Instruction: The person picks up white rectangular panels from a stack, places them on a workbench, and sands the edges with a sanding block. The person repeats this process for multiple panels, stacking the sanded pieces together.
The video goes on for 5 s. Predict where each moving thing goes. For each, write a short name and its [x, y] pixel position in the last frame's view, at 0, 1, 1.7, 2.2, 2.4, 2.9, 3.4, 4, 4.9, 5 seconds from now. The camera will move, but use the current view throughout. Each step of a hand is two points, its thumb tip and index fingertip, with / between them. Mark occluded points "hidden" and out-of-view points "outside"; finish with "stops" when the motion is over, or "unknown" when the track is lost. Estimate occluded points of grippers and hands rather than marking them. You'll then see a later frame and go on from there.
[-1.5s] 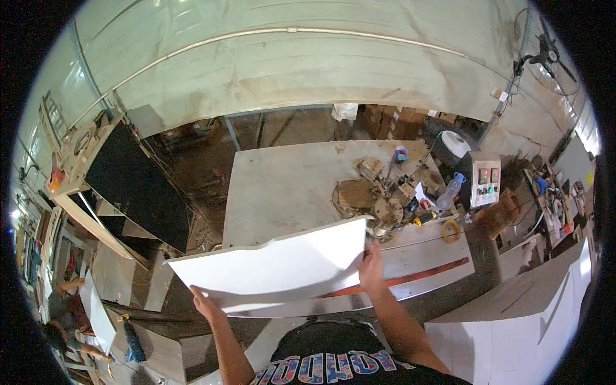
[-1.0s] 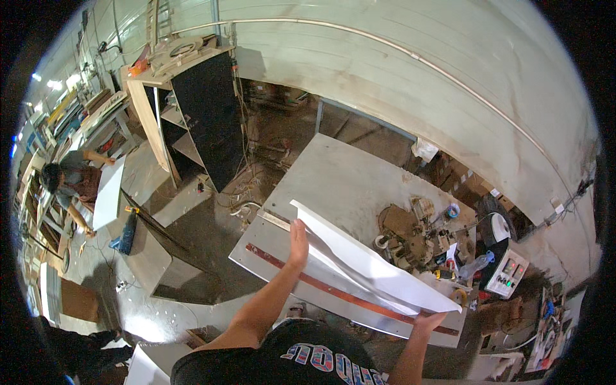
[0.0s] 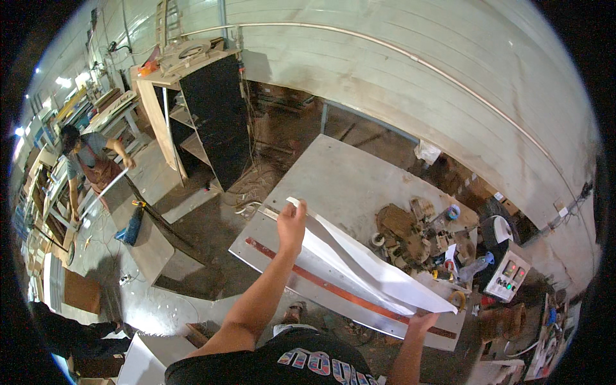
white notched rectangular panel: [366, 269] [354, 253] [355, 252] [384, 271] [380, 273] [387, 280] [386, 278] [363, 266] [361, 280] [367, 276]
left hand: [301, 202]/[304, 205] [325, 210]/[305, 203] [313, 203]/[299, 206] [297, 199]/[297, 207] [289, 200]/[287, 201] [287, 199]/[295, 202] [287, 195]/[294, 196] [286, 193]/[294, 197] [289, 238]/[288, 225] [296, 218]/[296, 206]
right hand: [440, 305]/[435, 297] [356, 216]/[382, 195] [356, 232]/[384, 203] [354, 220]/[378, 203] [348, 226]/[367, 210] [349, 240]/[372, 220] [342, 252]/[356, 227] [446, 290]/[455, 279] [405, 313]/[410, 316] [404, 316]/[416, 318]

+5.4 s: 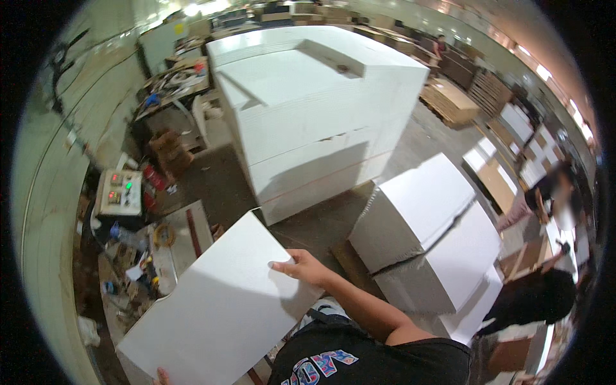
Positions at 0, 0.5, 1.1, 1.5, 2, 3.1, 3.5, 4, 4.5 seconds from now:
white notched rectangular panel: [221, 308] [376, 248] [465, 236] [488, 273] [481, 266] [475, 251] [476, 248] [473, 249] [479, 216]
left hand: [163, 372]/[160, 367] [241, 264]/[237, 254] [397, 185]/[408, 183] [460, 271]/[459, 266] [450, 269]/[454, 256] [420, 278]/[439, 261] [422, 272]/[439, 258] [428, 266]/[437, 258] [399, 212]/[396, 201]
right hand: [271, 264]/[271, 263] [425, 247]/[417, 243] [474, 300]/[470, 295] [439, 325]/[450, 319] [442, 303]/[445, 301] [444, 320]/[464, 305] [447, 316]/[466, 300] [446, 317]/[466, 300] [431, 226]/[436, 207]

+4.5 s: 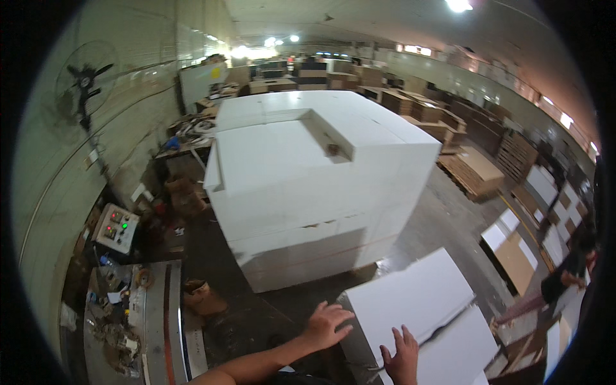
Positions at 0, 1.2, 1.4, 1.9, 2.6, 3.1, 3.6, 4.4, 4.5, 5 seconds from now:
white notched rectangular panel: [265, 154] [244, 185] [252, 202] [220, 218] [194, 347] outside outside [172, 345] [171, 343] [166, 330]
left hand: [350, 327]/[351, 314] [261, 255]/[266, 252] [253, 252]/[258, 251] [232, 269]/[227, 260] [211, 373]/[213, 371] outside outside outside outside [187, 370]/[181, 384]
right hand: [384, 349]/[396, 329] [294, 233]/[293, 229] [303, 253]/[304, 247] [310, 278]/[294, 282] [272, 293]/[270, 299] [203, 336]/[205, 339] [197, 349]/[198, 349] [217, 303]/[218, 294] [215, 299]/[214, 289] [205, 285]/[200, 274]

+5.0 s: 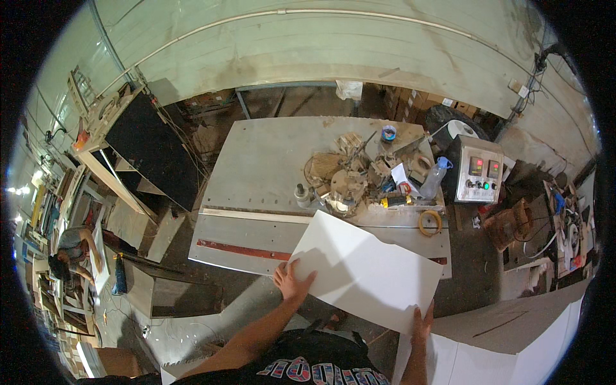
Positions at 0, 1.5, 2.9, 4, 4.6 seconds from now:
white notched rectangular panel: [364, 272] [307, 252] [259, 232] [234, 228] [221, 244]
left hand: [315, 274]/[296, 261] [255, 241]/[238, 232] [249, 240]/[239, 234] [195, 249]/[187, 255] [191, 282]/[198, 288]
right hand: [417, 309]/[431, 298] [362, 299]/[382, 287] [294, 293]/[310, 260] [286, 250]/[296, 232] [267, 214]/[277, 207]

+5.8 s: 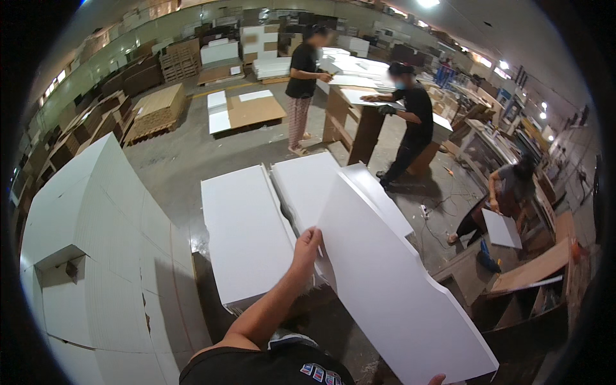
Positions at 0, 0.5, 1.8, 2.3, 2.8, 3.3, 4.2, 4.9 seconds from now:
white notched rectangular panel: [395, 289] [316, 231] [274, 269] [261, 251] [254, 232] [251, 228] stops
left hand: [316, 229]/[324, 234] [248, 195]/[243, 196] [256, 297]/[239, 278] [240, 271]/[222, 260] [236, 260]/[223, 246] [273, 295]/[277, 273] [268, 294]/[272, 273] [382, 351]/[379, 353]
right hand: [435, 361]/[443, 358] [383, 276]/[387, 268] [298, 339]/[295, 337] [284, 320]/[283, 322] [272, 295]/[269, 289] [275, 301]/[267, 296] [289, 295]/[280, 290] [368, 330]/[363, 314]

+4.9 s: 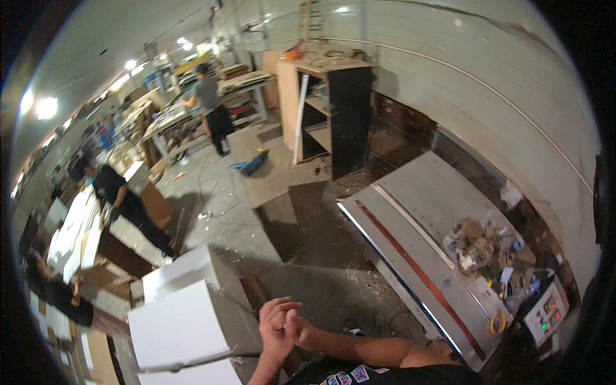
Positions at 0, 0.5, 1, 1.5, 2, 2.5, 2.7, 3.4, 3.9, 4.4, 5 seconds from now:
left hand: [292, 311]/[296, 311] [386, 282]/[390, 263] [402, 269]/[411, 257] [407, 290]/[423, 280] [414, 291]/[427, 283] [424, 307]/[436, 291] [424, 308]/[436, 291] [428, 311]/[440, 293] [413, 302]/[431, 292] [407, 299]/[427, 291] [418, 296]/[430, 288]
right hand: [278, 317]/[262, 320] [373, 260]/[351, 254] [431, 262]/[414, 252] [429, 285]/[424, 277] [451, 319]/[447, 309] [439, 375]/[442, 366] [439, 381]/[444, 373] [457, 332]/[457, 322] [442, 288]/[439, 280] [427, 290]/[424, 284] [431, 339]/[432, 327]

